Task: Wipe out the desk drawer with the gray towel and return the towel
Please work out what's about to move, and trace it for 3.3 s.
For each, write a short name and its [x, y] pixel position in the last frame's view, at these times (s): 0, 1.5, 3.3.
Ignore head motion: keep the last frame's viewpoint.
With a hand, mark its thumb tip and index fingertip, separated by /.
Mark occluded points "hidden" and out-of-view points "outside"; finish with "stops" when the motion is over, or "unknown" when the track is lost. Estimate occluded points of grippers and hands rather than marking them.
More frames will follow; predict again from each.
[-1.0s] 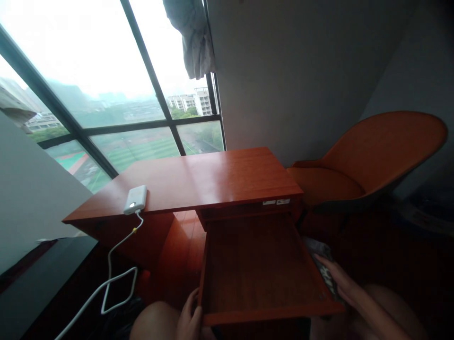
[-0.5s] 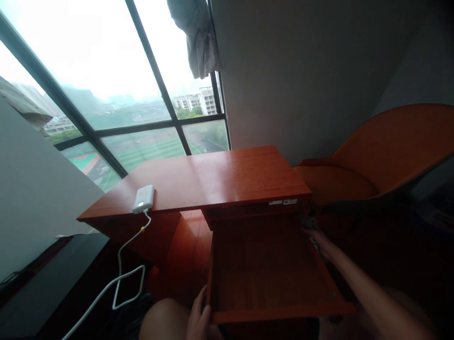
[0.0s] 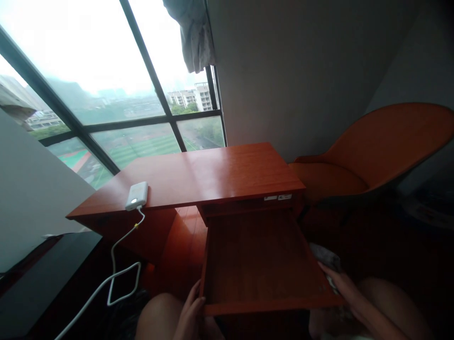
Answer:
gray patterned towel: [327, 264] [327, 287] [236, 268]
red-brown wooden desk drawer: [261, 264] [259, 251] [259, 241]
left hand: [203, 296]/[202, 280] [203, 281]/[203, 264] [200, 269]/[203, 261]
right hand: [318, 264]/[314, 264] [319, 264]/[316, 269] [222, 284]/[217, 267]

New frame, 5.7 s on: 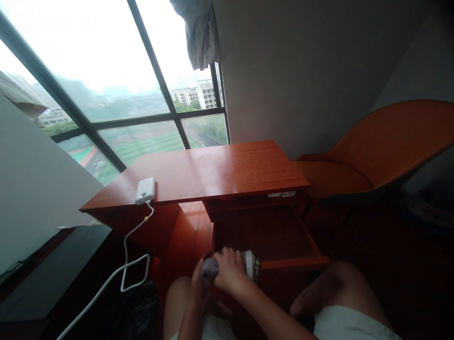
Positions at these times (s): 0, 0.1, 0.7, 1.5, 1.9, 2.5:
gray patterned towel: [231, 267] [239, 267] [309, 261] [250, 269] [230, 271] [310, 259]
right hand: [216, 276]/[215, 264] [227, 278]/[223, 265] [316, 269]/[299, 250] [236, 296]/[232, 258] [220, 289]/[213, 262] [311, 276]/[295, 254]

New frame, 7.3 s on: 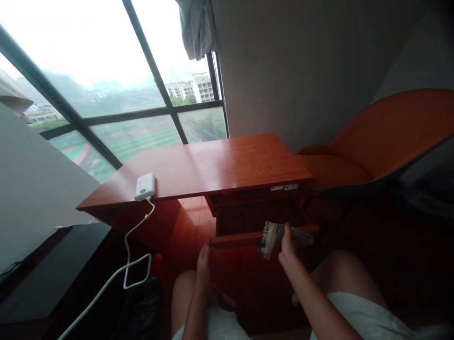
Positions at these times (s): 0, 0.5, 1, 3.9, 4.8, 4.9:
gray patterned towel: [282, 239] [307, 232] [275, 237] [216, 238] [261, 232] [269, 231]
right hand: [285, 224]/[281, 231] [313, 218]/[312, 222] [258, 248]/[256, 228] [228, 228]/[220, 229] unknown

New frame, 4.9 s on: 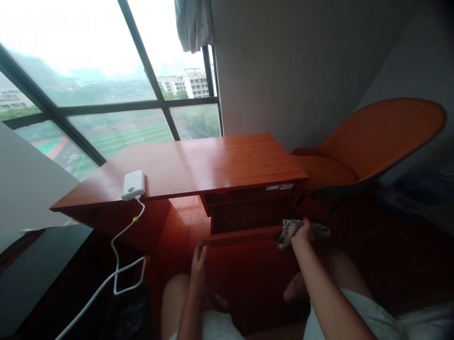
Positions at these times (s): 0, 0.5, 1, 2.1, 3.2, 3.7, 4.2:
gray patterned towel: [266, 231] [293, 228] [226, 236] [305, 238] [294, 241] [286, 245] [277, 250]
red-brown wooden desk drawer: [257, 220] [257, 219] [258, 219] [259, 220] [252, 200] stops
left hand: [204, 247]/[206, 242] [203, 248]/[205, 241] [202, 249]/[204, 241] [223, 254]/[208, 239] [242, 246]/[236, 239] [264, 243]/[266, 238] [267, 249]/[263, 241]

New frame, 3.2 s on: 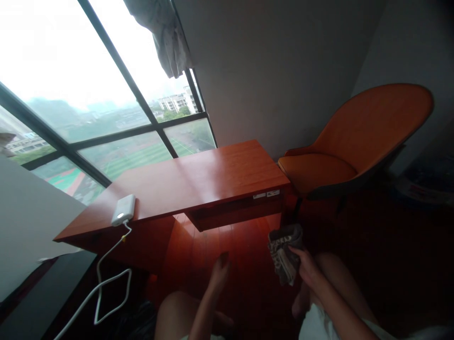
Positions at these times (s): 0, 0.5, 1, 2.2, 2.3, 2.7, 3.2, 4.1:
gray patterned towel: [285, 251] [275, 257] [264, 263] [226, 184] stops
left hand: [233, 261]/[229, 254] [249, 258]/[254, 251] [252, 264]/[252, 254] [230, 203]/[232, 184] [232, 206]/[232, 185] [224, 187]/[222, 180] [213, 176]/[212, 181] [222, 183]/[219, 176]

